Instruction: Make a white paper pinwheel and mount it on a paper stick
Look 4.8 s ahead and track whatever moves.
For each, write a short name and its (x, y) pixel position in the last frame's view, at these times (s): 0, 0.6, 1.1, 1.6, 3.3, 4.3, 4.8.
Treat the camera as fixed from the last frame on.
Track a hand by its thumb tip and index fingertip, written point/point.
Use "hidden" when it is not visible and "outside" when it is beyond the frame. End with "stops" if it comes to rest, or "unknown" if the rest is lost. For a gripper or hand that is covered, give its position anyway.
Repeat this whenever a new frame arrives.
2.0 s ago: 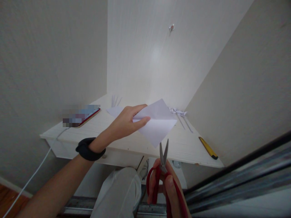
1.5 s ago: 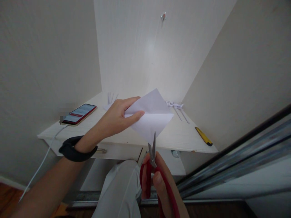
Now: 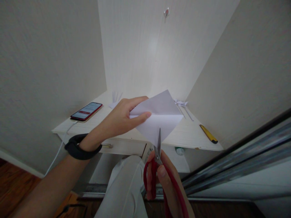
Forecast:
white paper square: (159, 115) (159, 116) (159, 117) (161, 121) (161, 126) (159, 125) (158, 125)
red-handled scissors: (158, 162) (158, 163) (158, 164) (159, 162) (158, 159) (158, 158) (159, 154)
left hand: (149, 112)/(150, 112) (149, 113)/(150, 113) (150, 113)/(149, 113) (152, 118)/(153, 118) (154, 123)/(156, 121) stops
right hand: (162, 162)/(150, 164) (155, 162)/(148, 165) (154, 163)/(149, 167) (156, 165)/(147, 153) (155, 157)/(143, 148) (152, 156)/(150, 172) (150, 153)/(149, 163)

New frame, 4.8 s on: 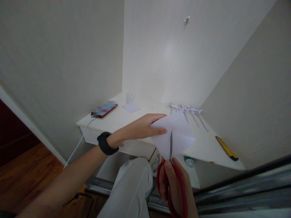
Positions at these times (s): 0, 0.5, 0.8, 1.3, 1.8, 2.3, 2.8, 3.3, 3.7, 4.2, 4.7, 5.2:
white paper square: (173, 132) (160, 125) (148, 116) (143, 118) (144, 117) (144, 123) (144, 123) (144, 121) (143, 119) stops
red-handled scissors: (171, 162) (159, 148) (155, 142) (165, 130) (165, 125) (163, 124) (162, 123) (160, 123) stops
left hand: (169, 131)/(170, 128) (157, 126)/(157, 125) (146, 117)/(147, 117) (140, 119)/(141, 118) (141, 118)/(144, 117) (143, 123)/(144, 121) (142, 122)/(143, 120) (142, 119)/(144, 116) (141, 116)/(142, 112) stops

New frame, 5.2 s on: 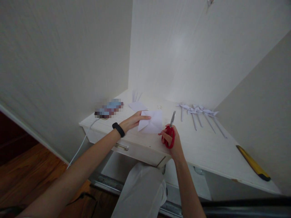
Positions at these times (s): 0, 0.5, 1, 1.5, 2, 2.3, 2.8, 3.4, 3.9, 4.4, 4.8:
white paper square: (151, 122) (151, 122) (151, 120) (151, 122) (151, 120) (150, 118) (150, 117) (149, 118) (150, 120) (154, 123) (153, 102)
red-handled scissors: (170, 128) (173, 128) (175, 129) (176, 130) (175, 130) (174, 130) (171, 128) (173, 130) (176, 144) (180, 147) (167, 114)
left hand: (151, 118)/(153, 113) (151, 122)/(154, 116) (150, 120)/(152, 114) (150, 122)/(153, 116) (150, 120)/(152, 115) (150, 117)/(151, 114) (149, 117)/(151, 113) (149, 117)/(152, 114) (151, 120)/(153, 116) (156, 123)/(158, 121) (158, 99)/(158, 101)
right hand: (162, 131)/(167, 127) (165, 130)/(168, 127) (169, 130)/(170, 128) (170, 129)/(171, 128) (168, 130)/(171, 128) (168, 129)/(169, 128) (169, 127)/(168, 129) (174, 129)/(170, 129) (168, 146)/(172, 142) (185, 153)/(174, 147) (168, 112)/(163, 114)

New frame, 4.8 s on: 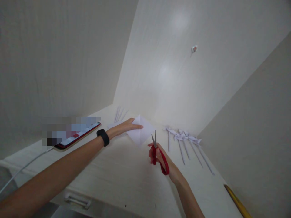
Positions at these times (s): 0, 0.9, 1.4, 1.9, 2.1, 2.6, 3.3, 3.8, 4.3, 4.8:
white paper square: (140, 129) (138, 120) (139, 120) stops
red-handled scissors: (156, 147) (147, 141) stops
left hand: (146, 127)/(146, 127) (140, 116)/(138, 117) stops
right hand: (157, 147)/(150, 147) (151, 140)/(141, 144) (148, 142)/(139, 145) (148, 141)/(138, 144) (148, 141)/(139, 143) (147, 141)/(138, 145) (143, 143)/(139, 146) (142, 144)/(138, 144) (141, 144)/(137, 144) (141, 142)/(139, 147)

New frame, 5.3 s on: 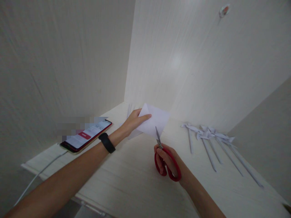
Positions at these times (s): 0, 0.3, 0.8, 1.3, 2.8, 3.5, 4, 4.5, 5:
left hand: (152, 115)/(152, 115) (152, 115)/(151, 117) (152, 115)/(150, 118) (151, 115)/(149, 118) (153, 116)/(152, 122) (153, 116)/(152, 122) (153, 117)/(151, 122) (153, 117)/(150, 123) (153, 118)/(150, 124)
right hand: (156, 147)/(157, 155) (156, 147)/(155, 155) (156, 148)/(158, 156) (160, 147)/(153, 152) (161, 146)/(154, 150) (158, 147)/(155, 153) (159, 146)/(157, 156) (158, 147)/(157, 156) (156, 147)/(160, 160)

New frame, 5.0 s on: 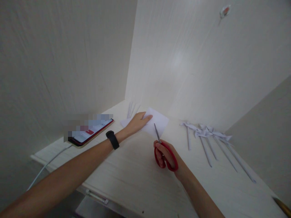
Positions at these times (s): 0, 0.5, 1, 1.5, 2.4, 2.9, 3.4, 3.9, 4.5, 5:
white paper square: (155, 122) (155, 123) (154, 123) (154, 124) (154, 123) (155, 123) (154, 123) (153, 121) (155, 141) (155, 139)
red-handled scissors: (160, 142) (160, 142) (160, 142) (160, 143) (160, 142) (160, 143) (159, 142) (160, 142) (172, 138) (170, 138)
left hand: (153, 115)/(150, 121) (153, 115)/(150, 121) (153, 116)/(150, 121) (152, 116)/(150, 121) (152, 116)/(150, 121) (153, 115)/(150, 121) (152, 116)/(150, 121) (150, 113)/(147, 119) (159, 134)/(157, 137) (157, 136)/(156, 134)
right hand: (156, 142)/(160, 153) (155, 142)/(159, 153) (155, 143)/(158, 153) (155, 144)/(157, 153) (155, 142)/(154, 149) (155, 142)/(155, 149) (154, 143)/(155, 150) (154, 143)/(155, 147) (170, 135)/(167, 141) (164, 142)/(166, 140)

